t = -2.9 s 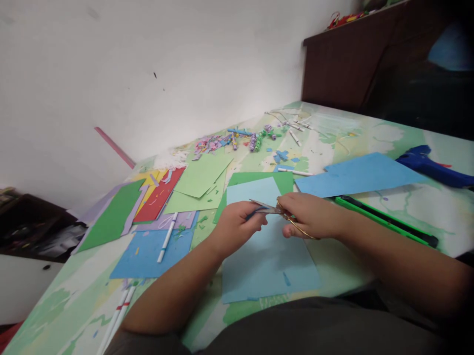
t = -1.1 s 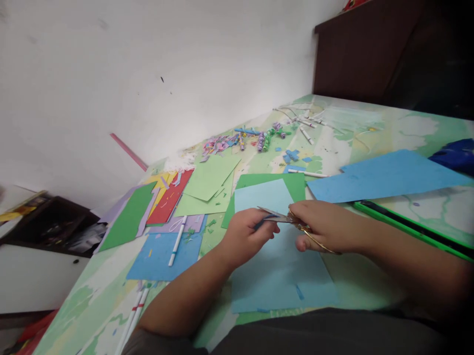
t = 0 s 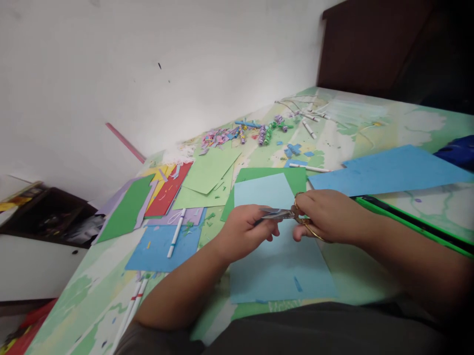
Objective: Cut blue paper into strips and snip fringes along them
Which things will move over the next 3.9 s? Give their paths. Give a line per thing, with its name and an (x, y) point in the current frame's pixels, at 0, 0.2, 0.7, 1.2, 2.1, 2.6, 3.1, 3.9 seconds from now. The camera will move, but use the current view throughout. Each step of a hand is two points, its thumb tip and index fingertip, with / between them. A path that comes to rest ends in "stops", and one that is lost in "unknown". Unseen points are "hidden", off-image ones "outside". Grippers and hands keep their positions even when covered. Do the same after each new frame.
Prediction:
left hand: (275, 220)/(278, 236) (276, 220)/(277, 232) (274, 215)/(278, 230) (271, 217)/(275, 233) (270, 212)/(274, 229) (268, 216)/(274, 232) (274, 220)/(275, 230) (273, 213)/(278, 229)

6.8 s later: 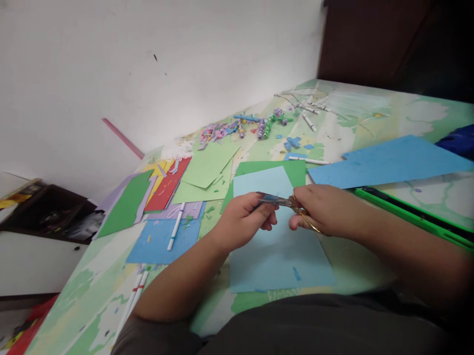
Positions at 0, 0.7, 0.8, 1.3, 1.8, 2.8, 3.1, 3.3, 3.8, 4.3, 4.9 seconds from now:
left hand: (273, 204)/(274, 218) (272, 203)/(277, 220) (272, 204)/(277, 220) (272, 203)/(277, 222) (272, 205)/(275, 221) (272, 203)/(278, 221) (274, 203)/(278, 222) (275, 207)/(279, 226) (269, 200)/(275, 216) (272, 203)/(278, 220) (275, 203)/(278, 220)

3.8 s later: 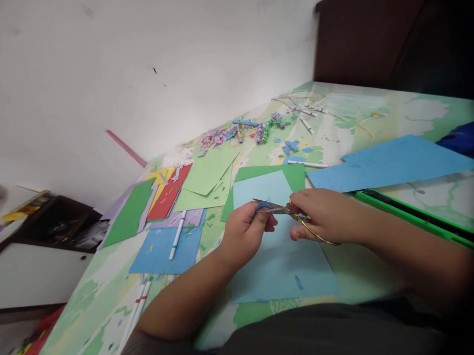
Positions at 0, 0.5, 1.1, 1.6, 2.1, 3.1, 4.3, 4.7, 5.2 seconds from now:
right hand: (286, 234)/(301, 219) (285, 237)/(300, 220) (287, 236)/(302, 219) (289, 237)/(302, 222) (286, 237)/(300, 222) (288, 229)/(305, 215) (285, 227)/(293, 217) (284, 230)/(290, 218) (285, 236)/(293, 222)

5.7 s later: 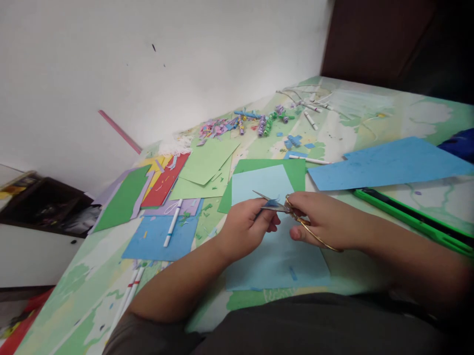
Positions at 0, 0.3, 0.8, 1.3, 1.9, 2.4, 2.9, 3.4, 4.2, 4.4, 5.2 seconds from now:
fringed blue paper strip: (269, 205) (269, 206) (267, 216) (268, 221) (267, 204) (269, 202) (270, 205) (269, 209) (267, 205) (263, 202) (270, 203)
left hand: (272, 209)/(277, 225) (272, 210)/(277, 227) (281, 214)/(278, 225) (284, 219)/(278, 229) (273, 205)/(277, 219) (274, 207)/(278, 220) (272, 210)/(278, 223) (277, 208)/(280, 214) (275, 201)/(276, 211) (271, 197)/(274, 215) (274, 206)/(278, 222)
right hand: (283, 232)/(298, 222) (282, 231)/(296, 218) (283, 234)/(298, 216) (286, 239)/(298, 216) (288, 228)/(300, 216) (284, 232)/(297, 217) (284, 231)/(299, 215) (285, 227)/(302, 212) (286, 225)/(304, 212) (287, 225)/(302, 215) (286, 229)/(299, 220)

